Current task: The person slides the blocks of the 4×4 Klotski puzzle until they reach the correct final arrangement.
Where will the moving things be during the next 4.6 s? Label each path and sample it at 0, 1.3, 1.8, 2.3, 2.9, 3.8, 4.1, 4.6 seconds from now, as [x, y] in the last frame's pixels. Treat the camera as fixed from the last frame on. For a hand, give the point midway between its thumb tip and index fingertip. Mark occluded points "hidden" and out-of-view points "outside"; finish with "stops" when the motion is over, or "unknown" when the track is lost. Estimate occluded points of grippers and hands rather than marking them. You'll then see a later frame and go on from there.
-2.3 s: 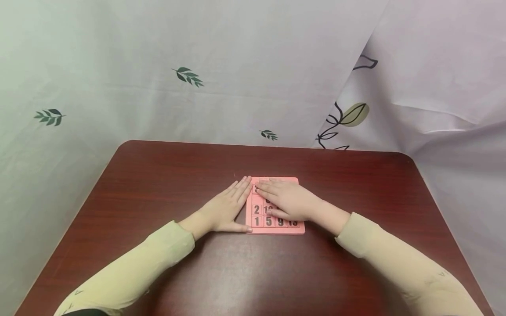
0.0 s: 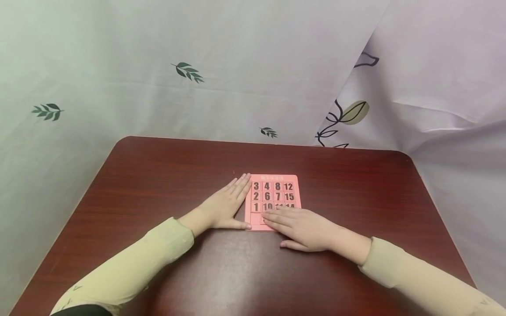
pink number 5 tile: [267, 219] [256, 219] stops
pink number 13 tile: hidden hidden [291, 220] [280, 219] stops
pink number 14 tile: [290, 206] [290, 206] [290, 206] [290, 206] [292, 219] stops
pink number 15 tile: [289, 197] [289, 197] [289, 197] [289, 197] [289, 197] [290, 200] [291, 207] [290, 208]
right hand: [268, 235] [273, 234] [295, 235] [282, 234] [293, 236] [290, 217] [290, 224] [286, 204]

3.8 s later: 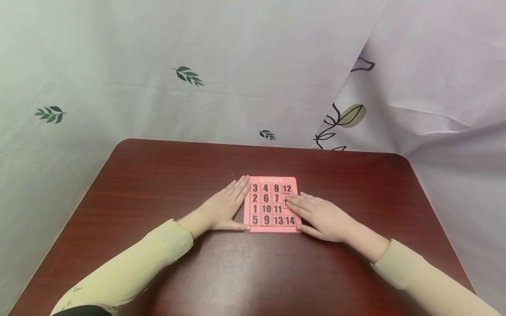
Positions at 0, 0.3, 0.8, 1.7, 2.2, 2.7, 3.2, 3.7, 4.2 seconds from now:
pink number 8 tile: [277, 188] [277, 188] [277, 188] [277, 188] [277, 188] [277, 188] [276, 187] [287, 188] hidden
right hand: [288, 218] [289, 225] [285, 205] [275, 202] [284, 202] [280, 201] [274, 199] [284, 199] [264, 201]

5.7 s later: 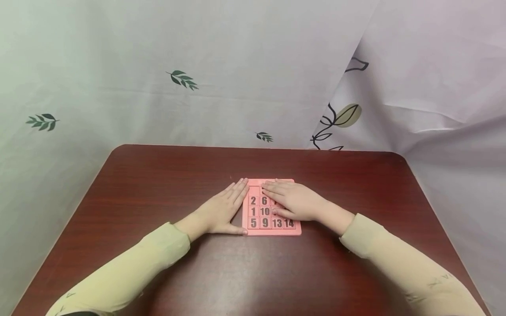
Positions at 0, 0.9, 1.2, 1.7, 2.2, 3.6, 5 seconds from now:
pink number 2 tile: [253, 201] [254, 192] stops
pink number 1 tile: [253, 212] [253, 212] [253, 212] [254, 210] [254, 201] stops
pink number 9 tile: [265, 223] [265, 223] [265, 223] [265, 223] [265, 223] [265, 223] [253, 223]
pink number 13 tile: [277, 223] [277, 223] [277, 223] hidden hidden hidden [265, 222]
right hand: [264, 203] [252, 205] [254, 207] [256, 223] [255, 220] [270, 239] [271, 243]

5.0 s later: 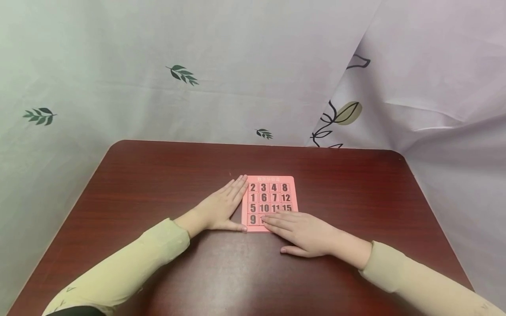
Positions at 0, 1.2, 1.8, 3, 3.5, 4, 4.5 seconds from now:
pink number 15 tile: [287, 208] [287, 208] [287, 208] [288, 220] stops
pink number 12 tile: [286, 197] [286, 197] [286, 197] [286, 198] [287, 209] stops
pink number 8 tile: [285, 187] [285, 187] [285, 187] [285, 187] [285, 187] [285, 188] [286, 198]
right hand: [270, 239] [283, 241] [289, 227] [287, 212] [289, 226] [285, 205] [286, 213]

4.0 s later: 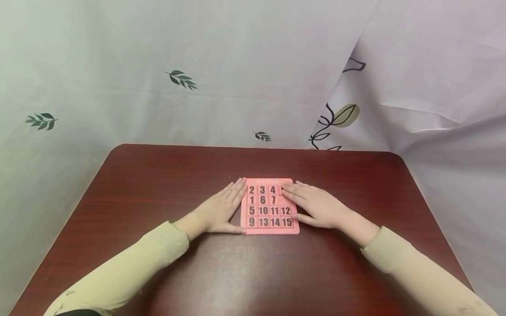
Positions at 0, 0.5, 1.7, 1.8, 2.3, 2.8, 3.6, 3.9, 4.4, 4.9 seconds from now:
pink number 3 tile: [263, 190] [263, 190] [263, 190] [263, 190] [263, 190] [274, 189] hidden hidden [273, 189] [273, 189]
pink number 2 tile: [251, 190] [251, 190] [251, 190] [251, 190] [251, 190] [251, 190] [254, 189] [263, 189] stops
pink number 1 tile: [251, 200] [251, 200] [251, 200] [251, 200] [251, 200] [251, 200] [251, 200] [251, 200] [252, 199] [252, 190]
pink number 8 tile: [284, 190] [285, 200] stops
pink number 4 tile: [273, 190] [273, 190] [283, 189] hidden hidden hidden hidden hidden [283, 189] [283, 189]
right hand: [284, 207] [284, 215] [279, 204] [275, 205] [259, 204] [271, 204] [254, 203] [264, 203] [254, 213] [251, 203]

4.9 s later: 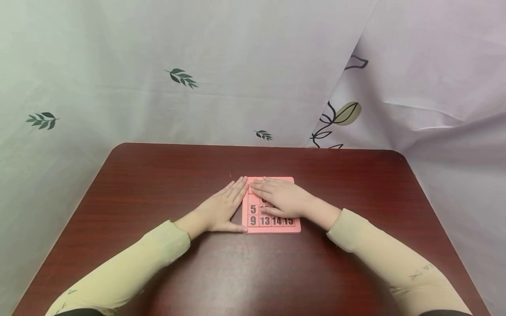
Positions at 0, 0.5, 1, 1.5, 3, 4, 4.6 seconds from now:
pink number 5 tile: [253, 210] [253, 210] [253, 201] stops
pink number 13 tile: [265, 221] [265, 221] [265, 221] [265, 221] [265, 221] [264, 221] [254, 220]
right hand: [253, 202] [256, 216] [254, 218] [254, 218] [269, 242] [268, 241] [263, 239]

